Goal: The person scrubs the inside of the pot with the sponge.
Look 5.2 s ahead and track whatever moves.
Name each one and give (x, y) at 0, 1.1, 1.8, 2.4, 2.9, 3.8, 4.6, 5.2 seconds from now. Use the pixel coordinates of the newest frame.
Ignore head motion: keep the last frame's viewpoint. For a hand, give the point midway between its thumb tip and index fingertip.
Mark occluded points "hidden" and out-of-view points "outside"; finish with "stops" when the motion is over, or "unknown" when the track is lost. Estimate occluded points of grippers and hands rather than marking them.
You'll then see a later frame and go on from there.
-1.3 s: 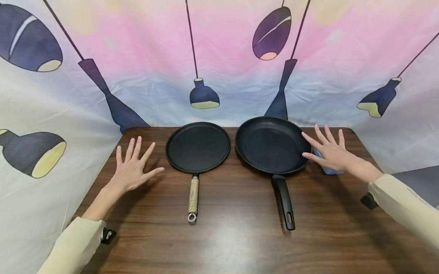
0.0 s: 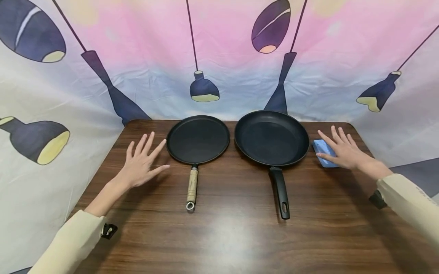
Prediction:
blue sponge: (327, 154) (326, 153) (328, 139) (298, 121) (258, 119) (211, 131) (209, 144) (198, 154)
left hand: (160, 153) (186, 176) (187, 180) stops
right hand: (313, 142) (321, 150) (325, 135) (294, 118) (252, 116) (205, 129) (201, 145) (190, 155)

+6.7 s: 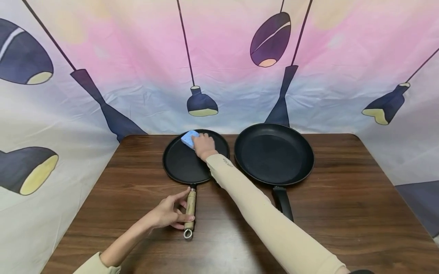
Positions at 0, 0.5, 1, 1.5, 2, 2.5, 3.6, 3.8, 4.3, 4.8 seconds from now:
blue sponge: (193, 140) (207, 141) (212, 152) (210, 156) (207, 161) (210, 149) (205, 160) (203, 164) (190, 171) (177, 160)
right hand: (185, 142) (200, 142) (205, 154) (204, 160) (201, 165) (204, 153) (200, 164) (198, 168) (184, 174) (172, 163)

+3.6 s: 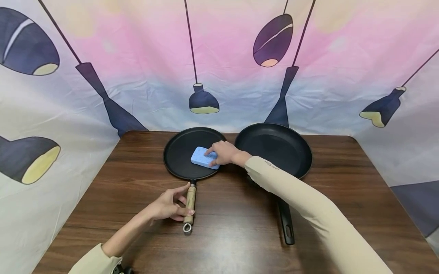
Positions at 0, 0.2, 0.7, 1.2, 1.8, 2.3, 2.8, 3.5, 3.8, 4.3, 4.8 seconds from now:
blue sponge: (205, 158) (203, 161) (191, 168) (178, 157) (180, 144) (195, 137) (195, 142) (197, 162) (198, 167) (196, 144) (201, 137)
right hand: (201, 161) (198, 164) (185, 170) (173, 159) (176, 144) (189, 138) (190, 143) (191, 164) (192, 170) (192, 147) (197, 140)

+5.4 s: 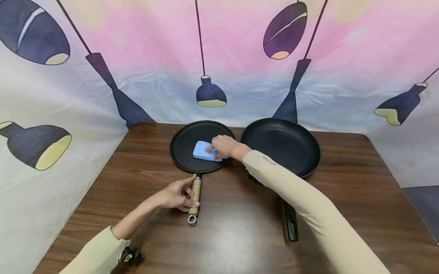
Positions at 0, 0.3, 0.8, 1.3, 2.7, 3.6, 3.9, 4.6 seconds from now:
blue sponge: (207, 151) (205, 160) (211, 132) (214, 141) (214, 136) (202, 162) (190, 156) (191, 134)
right hand: (203, 155) (201, 162) (205, 136) (208, 144) (210, 138) (197, 164) (185, 159) (185, 135)

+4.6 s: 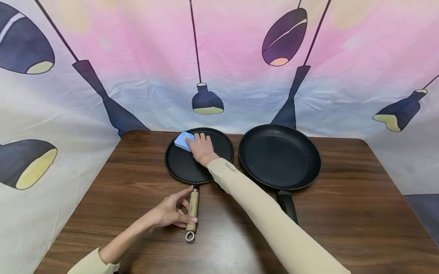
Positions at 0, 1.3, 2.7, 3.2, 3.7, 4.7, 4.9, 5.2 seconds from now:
blue sponge: (187, 142) (210, 161) (203, 138) (213, 148) (232, 131) (263, 143) (264, 139) (271, 135)
left hand: (189, 202) (189, 203) (190, 204) (189, 203) (209, 197) (295, 223) stops
right hand: (181, 143) (204, 165) (197, 140) (206, 150) (227, 134) (256, 145) (258, 142) (265, 135)

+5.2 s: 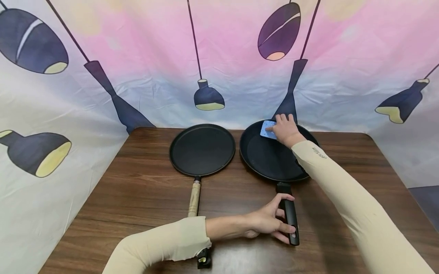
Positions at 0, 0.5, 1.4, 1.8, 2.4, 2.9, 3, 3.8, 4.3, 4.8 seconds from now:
blue sponge: (272, 130) (290, 129) (320, 154) (316, 169) (277, 172) (259, 149) (260, 146) (283, 127) (317, 144) (311, 172)
right hand: (266, 130) (284, 127) (310, 154) (303, 170) (267, 170) (252, 152) (252, 148) (277, 126) (310, 146) (299, 172)

